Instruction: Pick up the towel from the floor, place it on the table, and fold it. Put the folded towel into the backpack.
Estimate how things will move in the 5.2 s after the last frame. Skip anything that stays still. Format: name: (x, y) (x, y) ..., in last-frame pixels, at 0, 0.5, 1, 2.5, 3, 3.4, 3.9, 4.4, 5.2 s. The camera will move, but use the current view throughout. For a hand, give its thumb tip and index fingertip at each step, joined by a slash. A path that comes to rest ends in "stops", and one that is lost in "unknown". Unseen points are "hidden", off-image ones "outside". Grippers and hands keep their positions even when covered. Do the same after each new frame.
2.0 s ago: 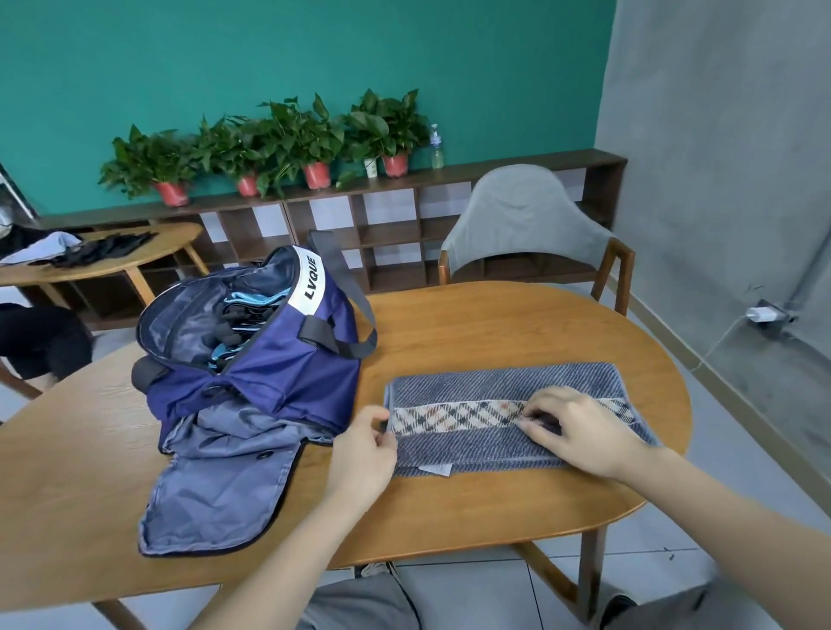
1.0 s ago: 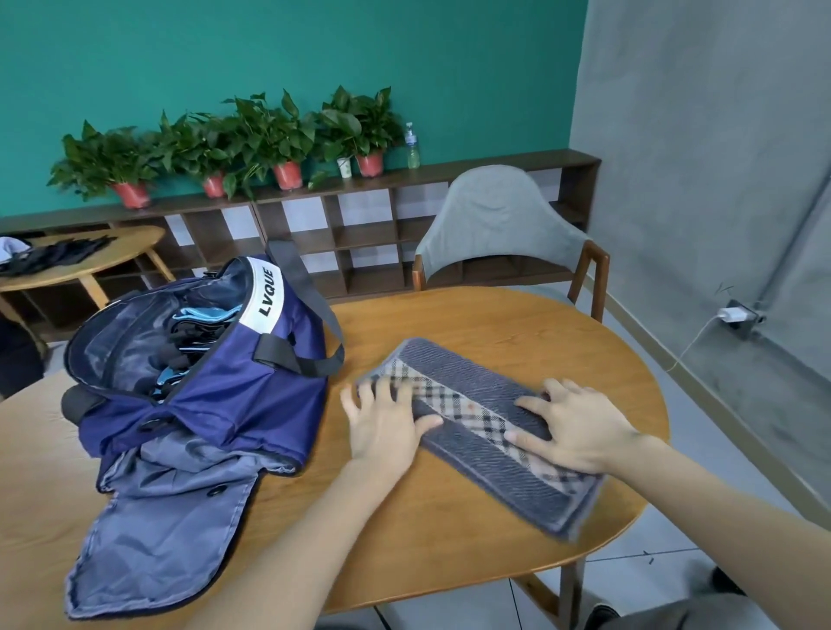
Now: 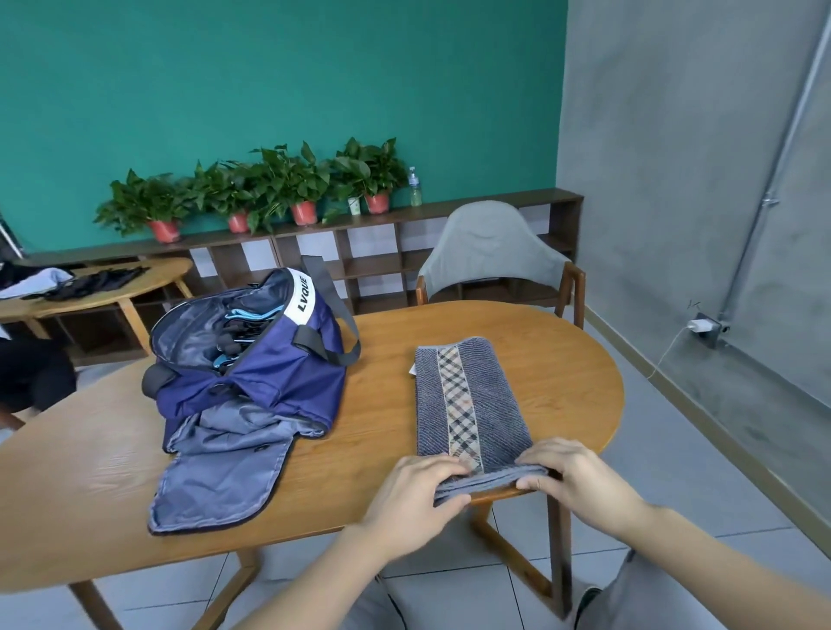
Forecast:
gray towel with plaid stripe: (469, 416) (492, 439) (487, 440) (438, 418) (309, 364) (239, 300) (275, 333) (271, 316) (408, 315)
purple duffel bag: (249, 364) (249, 364) (249, 364) (249, 364) (249, 364) (249, 364) (249, 364) (271, 359) (426, 362)
left hand: (472, 495)/(472, 463) (456, 409)/(460, 405) (445, 366)/(445, 356) (404, 412)/(408, 397) (258, 370)/(251, 339) (201, 290)/(198, 272) (235, 332)/(245, 323) (228, 316)/(216, 297) (381, 296)/(329, 289)
right hand: (517, 477)/(515, 467) (525, 399)/(525, 399) (490, 361)/(499, 375) (446, 379)/(458, 357) (301, 364)/(289, 328) (226, 287)/(230, 275) (259, 312)/(297, 304) (258, 280)/(303, 248) (386, 259)/(416, 230)

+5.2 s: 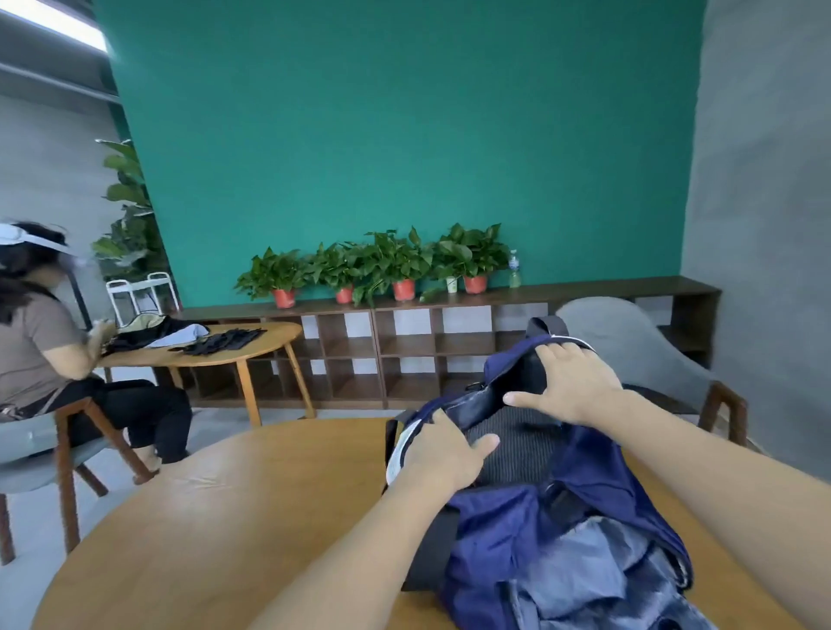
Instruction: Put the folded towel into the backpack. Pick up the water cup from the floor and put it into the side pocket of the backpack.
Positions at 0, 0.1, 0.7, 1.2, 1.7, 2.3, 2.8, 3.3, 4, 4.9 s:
purple duffel bag: (532, 500) (537, 512) (491, 482) (491, 482) (491, 482) (491, 482) (491, 482) (491, 482) (497, 478) (507, 475)
black sport bottle: hidden hidden outside outside outside outside outside outside outside (578, 552)
left hand: (493, 434)/(432, 410) (506, 442)/(441, 417) outside/(763, 615) outside outside outside outside outside (612, 588)/(621, 568) (606, 433)/(634, 440)
right hand: (503, 392)/(536, 353) (518, 402)/(545, 373) (800, 627)/outside outside outside outside outside outside outside/(720, 569) (566, 590)/(601, 515)

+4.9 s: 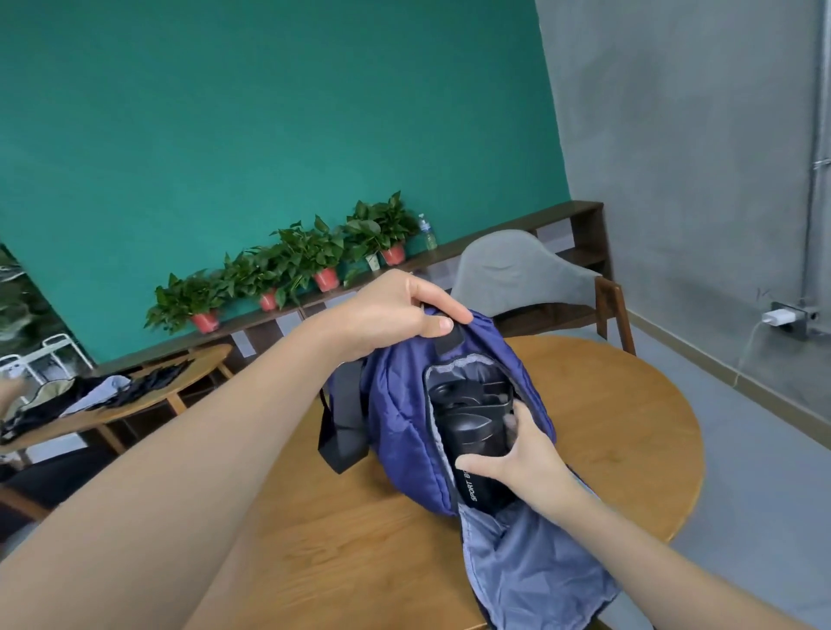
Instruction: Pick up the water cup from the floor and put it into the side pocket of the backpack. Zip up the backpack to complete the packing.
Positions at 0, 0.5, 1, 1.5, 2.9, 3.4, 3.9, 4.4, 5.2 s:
purple duffel bag: (435, 409) (422, 405) (444, 428) (439, 450) (493, 423) (487, 424) (474, 423) (466, 421) (461, 418)
black sport bottle: (475, 439) (466, 408) (494, 412) (531, 449) hidden hidden hidden hidden hidden
left hand: (444, 322)/(465, 320) (455, 314)/(477, 309) (502, 322)/(523, 313) (525, 377)/(546, 373) (333, 348)/(344, 328) (350, 354)/(359, 338) (332, 343)/(346, 338) (321, 345)/(340, 341) (339, 350)/(344, 345)
right hand: (458, 468)/(482, 401) (468, 415)/(484, 395) (466, 433)/(483, 392) (504, 444)/(506, 403) (340, 360)/(345, 339) (367, 354)/(361, 341) (328, 364)/(348, 349) (354, 360)/(352, 352) (359, 357)/(358, 351)

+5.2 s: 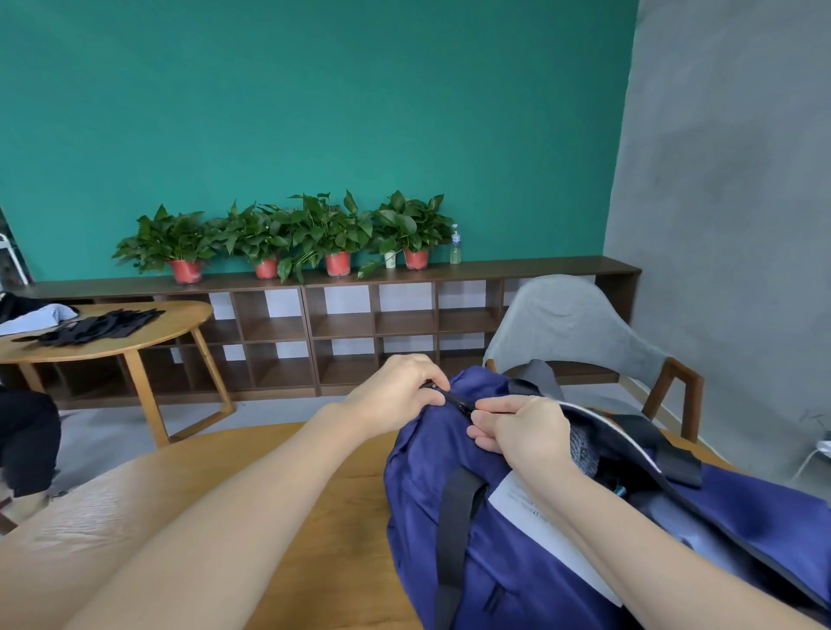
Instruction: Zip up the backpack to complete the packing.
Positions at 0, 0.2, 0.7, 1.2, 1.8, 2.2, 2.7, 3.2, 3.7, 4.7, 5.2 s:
purple duffel bag: (571, 520) (568, 530) (549, 549) (556, 554) (536, 554) (563, 582) (565, 563) (550, 539) (539, 563) (517, 573) (526, 565)
left hand: (440, 394)/(445, 387) (413, 392)/(418, 390) (476, 424)/(477, 397) (534, 443)/(528, 426) (501, 432)/(500, 424) (655, 512)/(611, 457) (698, 540)/(633, 455) (615, 512)/(584, 471) (594, 542)/(569, 498) outside (607, 557)/(602, 555)
right hand: (480, 418)/(478, 408) (488, 426)/(488, 418) (543, 439)/(544, 433) (570, 452)/(569, 442) (766, 497)/(761, 482) (802, 487)/(790, 507) (699, 423)/(644, 434) (695, 429)/(641, 465) (660, 562)/(650, 553) outside outside

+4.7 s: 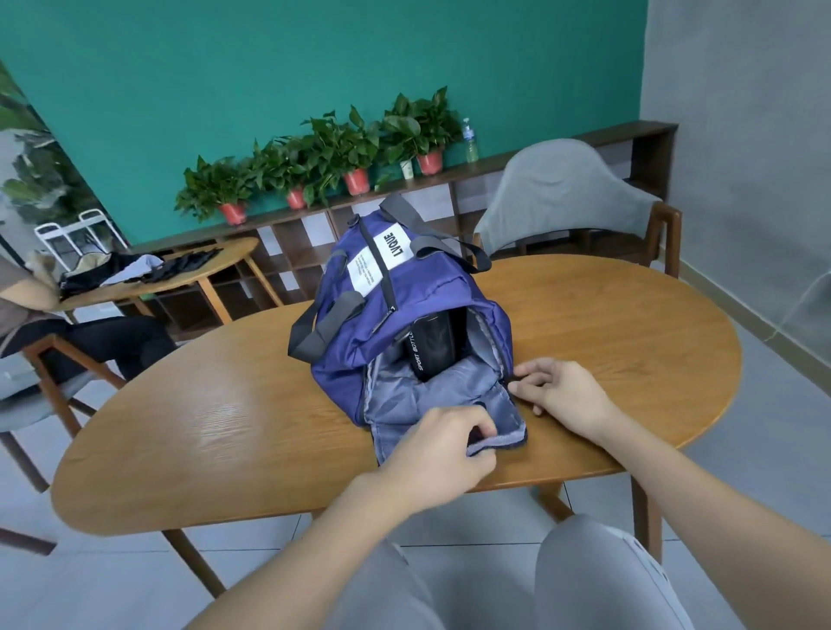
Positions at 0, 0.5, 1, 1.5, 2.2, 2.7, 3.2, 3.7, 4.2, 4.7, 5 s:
left hand: (489, 454)/(489, 445) (442, 290)/(444, 294) (444, 286)/(447, 287) (458, 295)/(459, 295) (479, 282)/(473, 283) (441, 280)/(441, 291) (436, 287)/(441, 285) (411, 297)/(408, 300) (406, 286)/(399, 296) (391, 336)/(389, 338) (393, 338)/(394, 341)
right hand: (509, 386)/(516, 377) (490, 379)/(500, 383) (489, 378)/(497, 386) (493, 284)/(487, 305) (476, 301)/(481, 295) (466, 299)/(471, 303) (473, 302)/(479, 304) (510, 301)/(514, 303) (437, 299)/(439, 297) (464, 289)/(466, 291) (430, 331)/(416, 329)

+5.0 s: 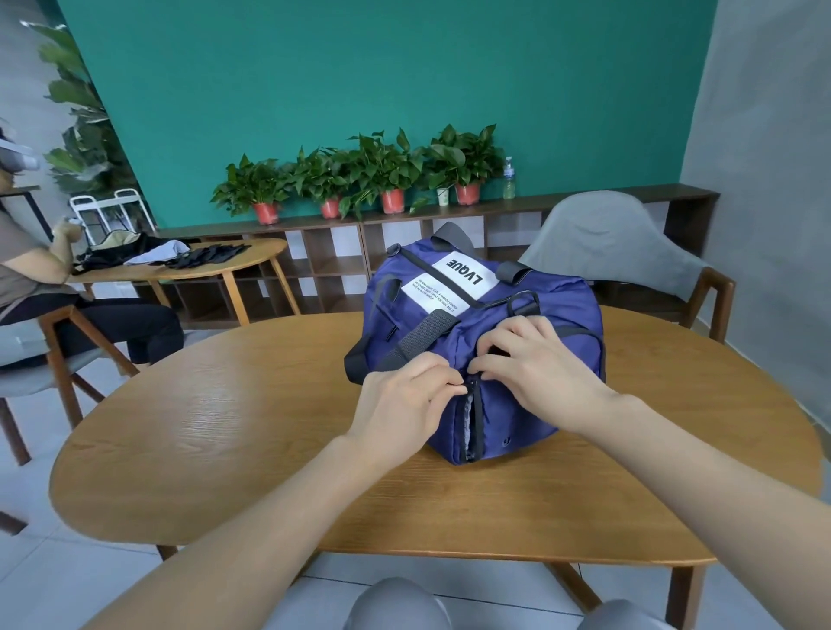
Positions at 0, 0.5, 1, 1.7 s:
purple duffel bag: (478, 351) (495, 339) (556, 338) (548, 351)
left hand: (461, 377)/(458, 380) (511, 450)/(499, 439) (567, 356)/(548, 331) (529, 310)/(519, 300)
right hand: (491, 373)/(477, 369) (536, 348)/(524, 348) (732, 312)/(713, 303) (528, 312)/(525, 296)

